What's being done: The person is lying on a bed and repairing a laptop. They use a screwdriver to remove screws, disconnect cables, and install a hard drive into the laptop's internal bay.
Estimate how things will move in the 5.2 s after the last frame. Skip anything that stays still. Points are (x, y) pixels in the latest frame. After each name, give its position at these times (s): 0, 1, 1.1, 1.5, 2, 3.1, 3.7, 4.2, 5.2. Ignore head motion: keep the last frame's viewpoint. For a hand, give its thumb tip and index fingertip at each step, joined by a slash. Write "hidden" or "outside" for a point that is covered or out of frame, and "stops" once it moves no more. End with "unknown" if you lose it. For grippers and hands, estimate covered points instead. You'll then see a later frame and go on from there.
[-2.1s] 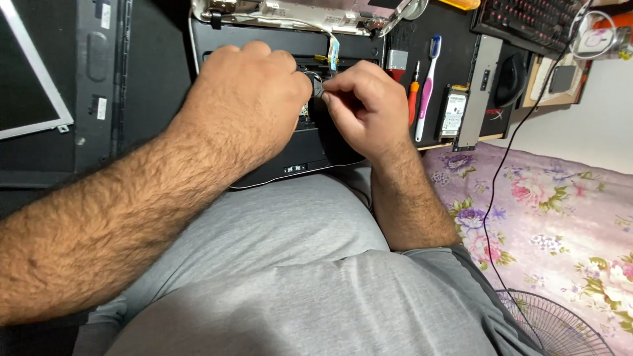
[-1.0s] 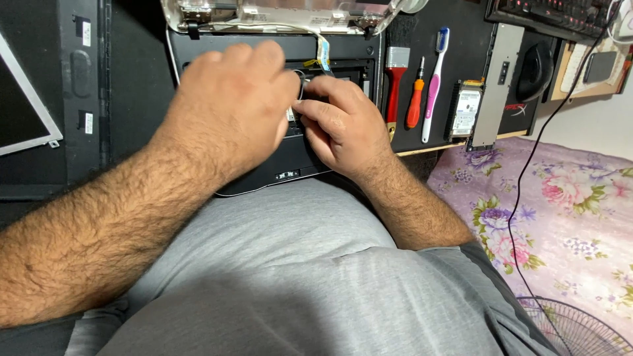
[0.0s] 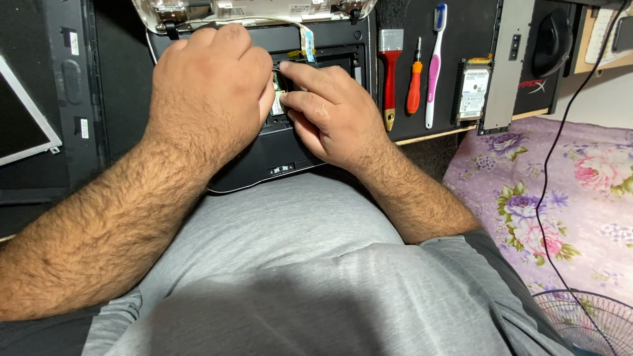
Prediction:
left hand: (264, 74)/(251, 80) (242, 75)/(229, 75) (239, 80)/(226, 74) (238, 77)/(219, 64) (259, 92)/(248, 81) (274, 99)/(259, 90) (220, 210)/(216, 213) (153, 235)/(141, 265) (221, 230)/(199, 251)
right hand: (289, 105)/(286, 97) (289, 105)/(287, 95) (290, 105)/(288, 93) (290, 105)/(289, 93) (292, 105)/(289, 97) (292, 109)/(289, 98) (370, 191)/(385, 195) (370, 176)/(385, 187) (453, 107)/(502, 69)

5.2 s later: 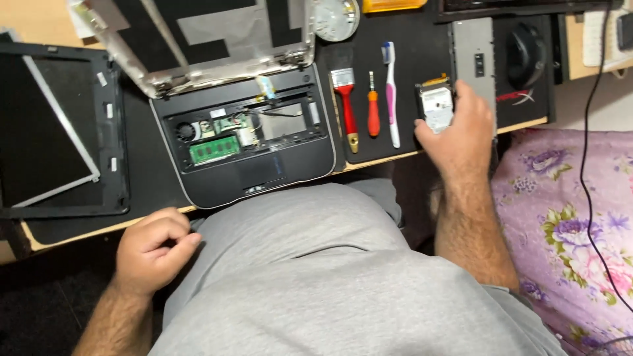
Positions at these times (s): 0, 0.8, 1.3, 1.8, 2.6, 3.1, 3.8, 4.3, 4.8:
laptop hard drive: (436, 106) (298, 119) (291, 115) (287, 115) (287, 117) stops
left hand: (199, 233)/(182, 250) (243, 115)/(251, 117) (246, 118)/(242, 114) (240, 121)/(238, 113) (233, 123)/(222, 115) (234, 129)/(224, 117) (237, 131)/(226, 115) (231, 134)/(228, 117) (234, 136)/(225, 115)
right hand: (420, 123)/(459, 84) (319, 137)/(295, 109) (307, 132)/(290, 113) (297, 127)/(290, 117) (310, 133)/(302, 106) (309, 130)/(296, 106) (303, 128)/(294, 111) (307, 126)/(295, 105) (309, 130)/(300, 104)

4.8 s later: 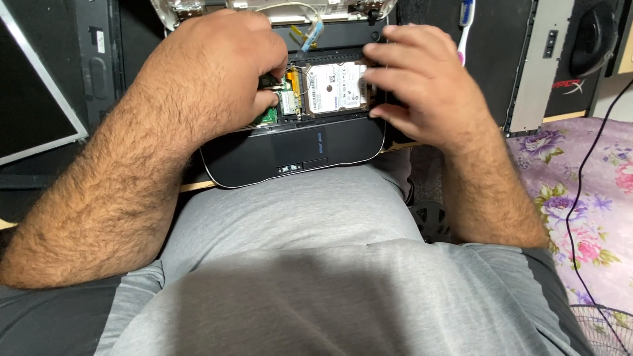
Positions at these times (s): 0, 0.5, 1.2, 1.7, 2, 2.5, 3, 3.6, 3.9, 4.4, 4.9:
left hand: (273, 104)/(266, 75) (273, 107)/(257, 74) (274, 103)/(259, 77) (272, 103)/(261, 77) (267, 88)/(261, 74) (261, 85)/(259, 66) (259, 80)/(258, 66) (259, 78)/(257, 66) stops
right hand: (367, 107)/(366, 73) (361, 104)/(353, 77) (322, 104)/(327, 69) (324, 108)/(328, 72) (298, 80)/(297, 77) (288, 74)/(282, 73) (292, 73)/(288, 72) (289, 76)/(287, 73) (293, 76)/(290, 74) (288, 78)/(284, 75) (289, 79)/(282, 75)

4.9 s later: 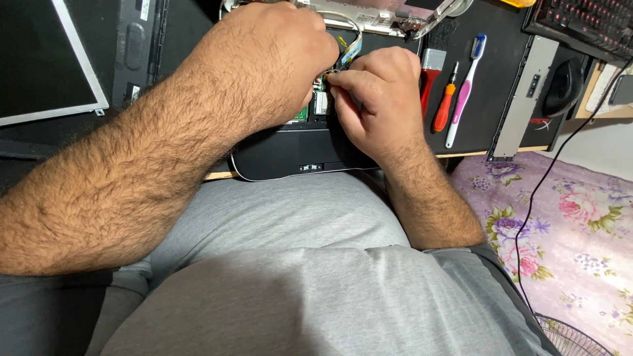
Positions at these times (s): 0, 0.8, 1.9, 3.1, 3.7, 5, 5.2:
left hand: (300, 74)/(303, 67) (301, 78)/(303, 71) (299, 73)/(314, 44) (300, 69)/(308, 59) (303, 64)/(310, 58) (300, 67)/(305, 66) (297, 69)/(298, 72)

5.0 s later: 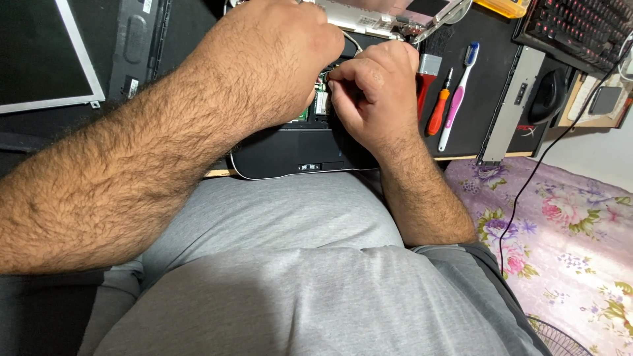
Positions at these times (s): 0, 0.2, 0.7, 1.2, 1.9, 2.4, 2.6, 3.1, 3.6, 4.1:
left hand: (303, 67)/(308, 66) (300, 69)/(301, 72) (305, 82)/(307, 73) (306, 92)/(308, 78) (300, 83)/(303, 91) (299, 86)/(304, 92) (311, 91)/(306, 90) (319, 85)/(311, 89) (311, 117)/(318, 103) (289, 152)/(281, 132)
right hand: (337, 79)/(336, 77) (336, 76)/(334, 76) (338, 87)/(333, 77) (345, 88)/(337, 77) (346, 89)/(343, 83) (349, 93)/(344, 90) (351, 99)/(352, 95) (455, 143)/(458, 135) (435, 128)/(440, 117) (443, 127)/(449, 119)

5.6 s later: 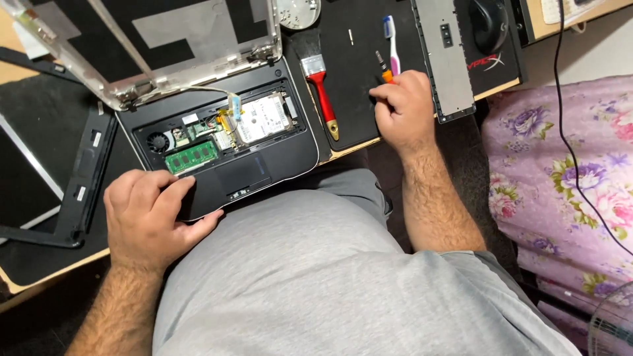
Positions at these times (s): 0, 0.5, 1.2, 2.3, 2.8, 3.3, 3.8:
orange screwdriver: (388, 77) (331, 90) (398, 100) (322, 15) (340, 52) (340, 53) (348, 73)
red-handled paintbrush: (318, 85) (319, 84) (386, 94) (395, 75) stops
black plastic screen bezel: (30, 148) (30, 148) (30, 148) (30, 148) (30, 148) (12, 151) outside
round metal screw dish: (298, 10) (298, 10) (298, 10) (296, 9) (312, 47) (312, 51) (321, 70)
left hand: (221, 208)/(189, 184) (224, 210)/(183, 178) (225, 210)/(184, 178) (220, 209)/(188, 176) (149, 188)/(115, 169) (99, 212)/(68, 195) (59, 202)/(31, 195)
right hand: (386, 99)/(373, 94) (324, 123)/(318, 103) (385, 128)/(384, 112) (309, 41)/(305, 21) (330, 75)/(325, 62) (326, 78)/(324, 63) (335, 96)/(332, 84)

